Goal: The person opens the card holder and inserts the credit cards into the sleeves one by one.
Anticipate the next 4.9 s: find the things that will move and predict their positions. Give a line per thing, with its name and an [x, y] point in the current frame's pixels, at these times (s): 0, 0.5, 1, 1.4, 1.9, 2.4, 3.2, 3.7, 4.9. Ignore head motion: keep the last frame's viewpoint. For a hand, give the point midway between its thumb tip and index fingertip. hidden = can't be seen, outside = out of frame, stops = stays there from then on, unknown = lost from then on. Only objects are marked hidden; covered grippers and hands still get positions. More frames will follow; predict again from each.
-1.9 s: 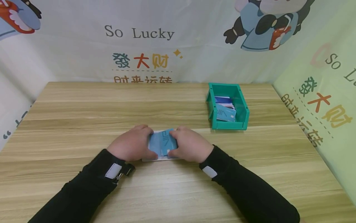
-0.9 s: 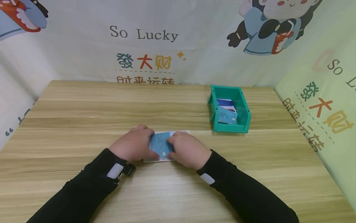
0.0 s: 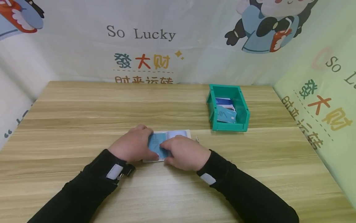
blue VIP credit card: [226, 115] [226, 115] [226, 115] [226, 115] [224, 112] [223, 112] [223, 111] [222, 113] [221, 101]
left hand: [154, 143] [155, 140] [157, 135] stops
right hand: [160, 152] [183, 118] [213, 102] [216, 109] [215, 111] [215, 111] [217, 109] [219, 108] [219, 97]

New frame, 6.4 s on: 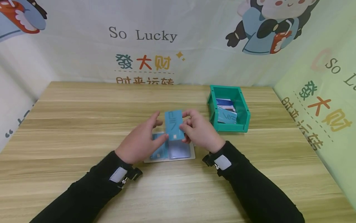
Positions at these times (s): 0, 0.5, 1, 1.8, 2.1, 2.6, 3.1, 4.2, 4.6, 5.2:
blue VIP credit card: [175, 125] [170, 128] [167, 130] [161, 142] [161, 143] [164, 143] [168, 144] [178, 145] stops
left hand: [162, 122] [161, 122] [159, 122] [155, 129] [155, 131] [157, 132] [159, 133] [167, 136] [168, 137] [163, 140]
right hand: [177, 121] [173, 123] [172, 125] [179, 135] [179, 136] [179, 136] [179, 135] [179, 134] [177, 135] [174, 140]

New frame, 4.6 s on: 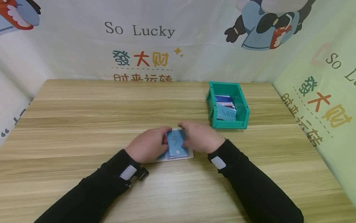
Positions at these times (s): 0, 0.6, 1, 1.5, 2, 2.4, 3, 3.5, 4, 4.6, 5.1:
left hand: [166, 135] [162, 138] [161, 143] [163, 144] stops
right hand: [176, 133] [173, 138] [173, 138] [174, 141] [174, 142] [173, 141] [173, 139] [172, 140] [172, 141] [172, 141] [170, 134]

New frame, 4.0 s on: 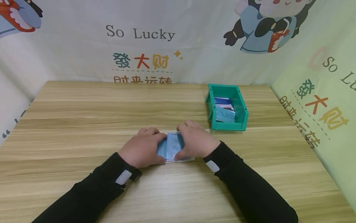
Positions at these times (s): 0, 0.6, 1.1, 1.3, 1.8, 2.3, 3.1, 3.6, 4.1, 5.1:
blue VIP credit card: [176, 147] [175, 147] [175, 147] [175, 146] [179, 141] [170, 142] [161, 145] stops
blue VIP credit card: [225, 115] [225, 115] [225, 115] [225, 115] [225, 115] [225, 115] [225, 115] [225, 115] [225, 115] [220, 110]
right hand: [172, 143] [172, 143] [170, 136] [170, 132] [175, 125] [166, 128] [163, 139] [171, 128] [215, 104] [216, 109]

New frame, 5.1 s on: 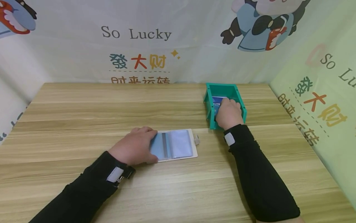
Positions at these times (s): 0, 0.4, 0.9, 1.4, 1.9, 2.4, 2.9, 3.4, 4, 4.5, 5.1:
blue VIP credit card: [217, 110] [218, 111] [224, 103] [217, 98] [182, 127] [178, 140] [176, 144] [177, 144] [174, 150] [172, 147] [169, 146]
right hand: [214, 109] [215, 108] [219, 100] [211, 92] [179, 123] [172, 133] [170, 133] [170, 135] [167, 138] [163, 134] [170, 130]

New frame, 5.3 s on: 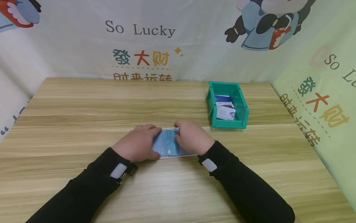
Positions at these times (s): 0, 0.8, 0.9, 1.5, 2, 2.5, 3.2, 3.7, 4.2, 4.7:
right hand: [171, 130] [167, 131] [166, 132] [163, 133] [162, 134] [171, 124] [216, 105] stops

